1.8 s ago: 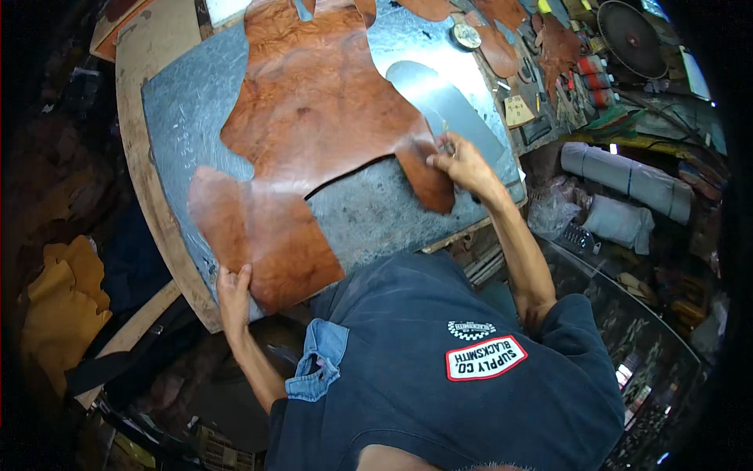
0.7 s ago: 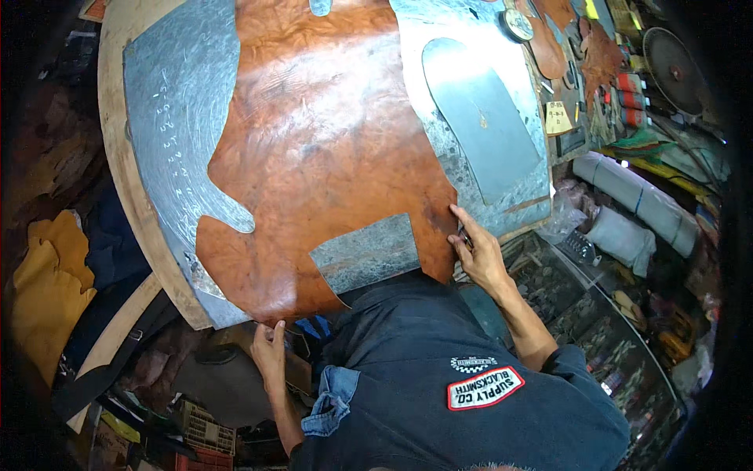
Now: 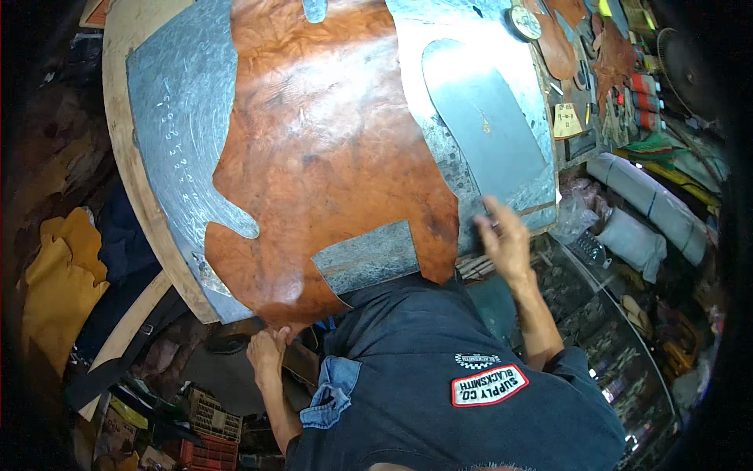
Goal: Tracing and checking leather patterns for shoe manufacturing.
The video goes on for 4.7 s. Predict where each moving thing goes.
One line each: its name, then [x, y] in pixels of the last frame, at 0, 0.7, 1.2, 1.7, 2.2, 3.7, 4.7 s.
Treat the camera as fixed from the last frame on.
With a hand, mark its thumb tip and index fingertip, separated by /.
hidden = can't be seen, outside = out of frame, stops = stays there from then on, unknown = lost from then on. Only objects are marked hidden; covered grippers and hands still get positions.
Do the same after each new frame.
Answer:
shoe pattern template with gray and tan sides: [485, 121] [485, 121] [485, 121] [485, 121] [485, 121] [485, 121] [507, 246]
left hand: [285, 325]/[273, 336] [297, 94]/[278, 63] [348, 234]/[326, 199] [327, 222]/[300, 194] [359, 170]/[342, 134] [350, 125]/[330, 83] [442, 291]/[461, 279]
right hand: [478, 227]/[483, 194] [509, 183]/[542, 142] [512, 180]/[540, 135] [512, 178]/[540, 127] [504, 181]/[536, 130] [505, 173]/[537, 125] [569, 263]/[560, 254]

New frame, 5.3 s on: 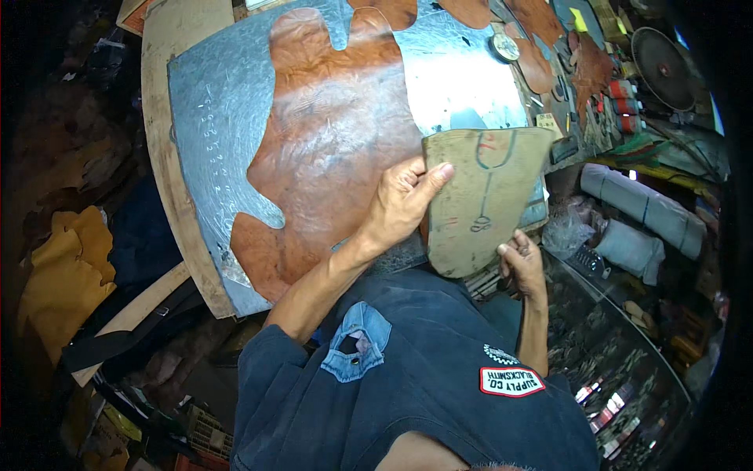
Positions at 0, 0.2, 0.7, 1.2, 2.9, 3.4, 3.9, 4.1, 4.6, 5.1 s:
large brown leather hide: [335, 151] [335, 151] [335, 151] [335, 151] [482, 49] [339, 71] [351, 132] [351, 135] [353, 114] [324, 140]
shoe pattern template with gray and tan sides: [480, 194] [463, 188] [448, 172] [445, 169] [488, 210] [506, 167] stops
silver marking pen: hidden [501, 250] [499, 246] [496, 241] [509, 244] [514, 244] [518, 247] stops
left hand: [450, 172]/[461, 169] [414, 144]/[416, 140] [323, 110]/[308, 84] [308, 105]/[301, 85] unknown
right hand: [501, 247]/[498, 232] [489, 241]/[486, 225] [486, 225]/[482, 213] [483, 220]/[479, 210] [517, 211]/[518, 199] [518, 212]/[516, 203] [519, 213]/[518, 204] stops

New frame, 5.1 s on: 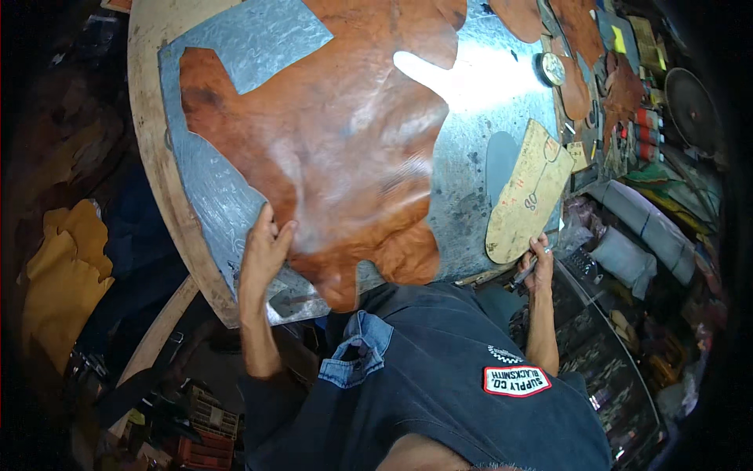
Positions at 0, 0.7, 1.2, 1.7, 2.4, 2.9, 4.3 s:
large brown leather hide: [341, 141] [334, 143] [337, 145] [337, 129] [342, 127] [342, 127] [282, 208]
silver marking pen: [528, 268] [529, 268] [531, 268] [529, 265] [529, 260] [525, 262] [381, 236]
left hand: [298, 222]/[288, 212] [291, 227]/[281, 221] [299, 221]/[266, 202] [321, 221]/[258, 195] [395, 254]/[380, 222] [397, 257]/[379, 221] [199, 306]/[193, 275]
right hand: [535, 238]/[532, 231] [536, 238]/[534, 232] [536, 236]/[534, 229] [537, 233]/[535, 228] [536, 228]/[541, 230] [537, 229]/[541, 230] [372, 239]/[365, 237]

